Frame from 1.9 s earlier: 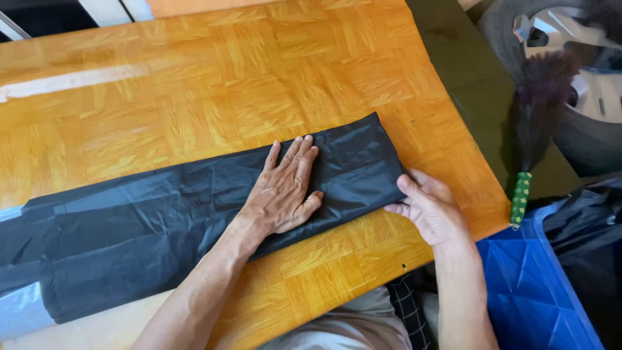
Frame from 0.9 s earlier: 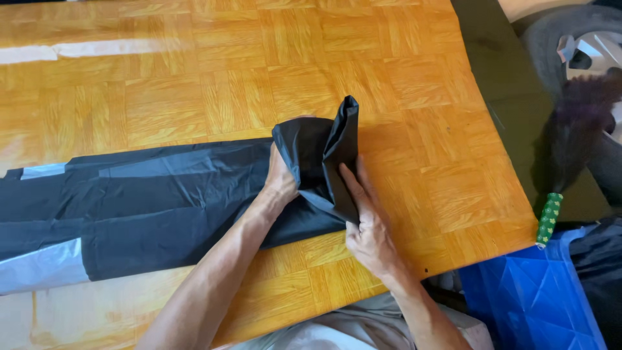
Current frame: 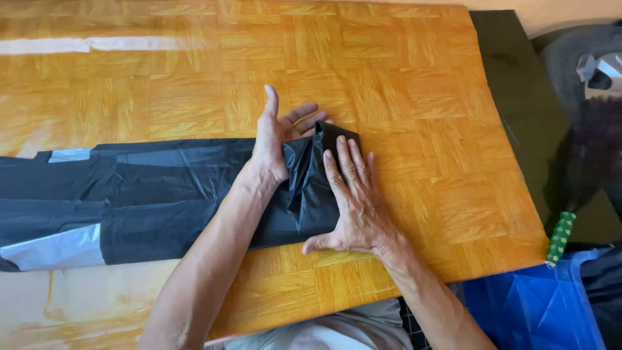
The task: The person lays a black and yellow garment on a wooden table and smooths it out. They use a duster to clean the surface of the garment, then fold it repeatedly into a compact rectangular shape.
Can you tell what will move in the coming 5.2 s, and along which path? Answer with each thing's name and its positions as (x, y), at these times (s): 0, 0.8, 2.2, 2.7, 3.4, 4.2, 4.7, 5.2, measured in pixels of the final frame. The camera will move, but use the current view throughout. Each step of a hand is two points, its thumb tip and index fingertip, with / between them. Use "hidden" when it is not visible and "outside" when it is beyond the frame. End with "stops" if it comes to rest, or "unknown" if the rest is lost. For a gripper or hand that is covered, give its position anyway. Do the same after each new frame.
black and yellow garment: (180, 199) (228, 193) (238, 194) (240, 190) (234, 187) (223, 189) (236, 189) (232, 190)
left hand: (269, 88)/(320, 108) (368, 181)/(370, 150) (378, 186)/(377, 144) (381, 174)/(374, 137) (372, 147)/(367, 133) (370, 135)/(363, 137) (368, 139)/(365, 138) (366, 155)/(369, 141)
right hand: (301, 252)/(325, 151) (434, 175)/(452, 155) (397, 139)/(429, 122) (405, 120)/(412, 134) (410, 125)/(416, 138) (407, 127)/(413, 140) (407, 132)/(409, 125) (404, 131)/(407, 120)

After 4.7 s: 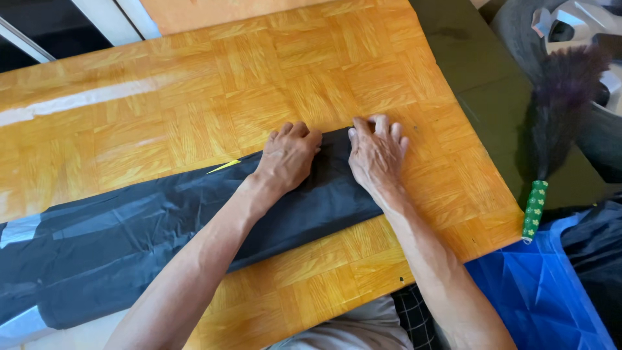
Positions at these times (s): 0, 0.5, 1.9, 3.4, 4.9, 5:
black and yellow garment: (190, 226) (184, 228) (150, 232) (118, 238) (135, 232) (134, 232)
left hand: (317, 148)/(314, 147) (312, 167)/(313, 152) (290, 147)/(292, 137) (272, 194)/(226, 163) (268, 179)/(279, 176) (269, 179)/(280, 177)
right hand: (352, 134)/(355, 125) (351, 133)/(354, 121) (317, 224)/(297, 196) (276, 260)/(263, 214) (272, 190)/(276, 163) (285, 154)/(284, 145)

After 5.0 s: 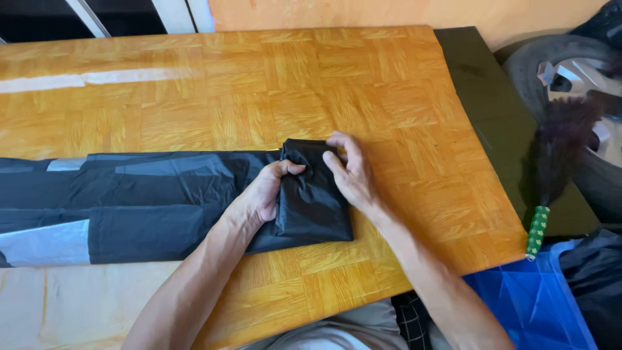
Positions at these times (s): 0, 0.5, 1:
black and yellow garment: (175, 205) (170, 205) (162, 205)
left hand: (306, 174)/(314, 174) (304, 170)/(307, 158) (296, 167)/(281, 128)
right hand: (326, 151)/(322, 144) (317, 132)/(321, 151) (325, 134)/(324, 151)

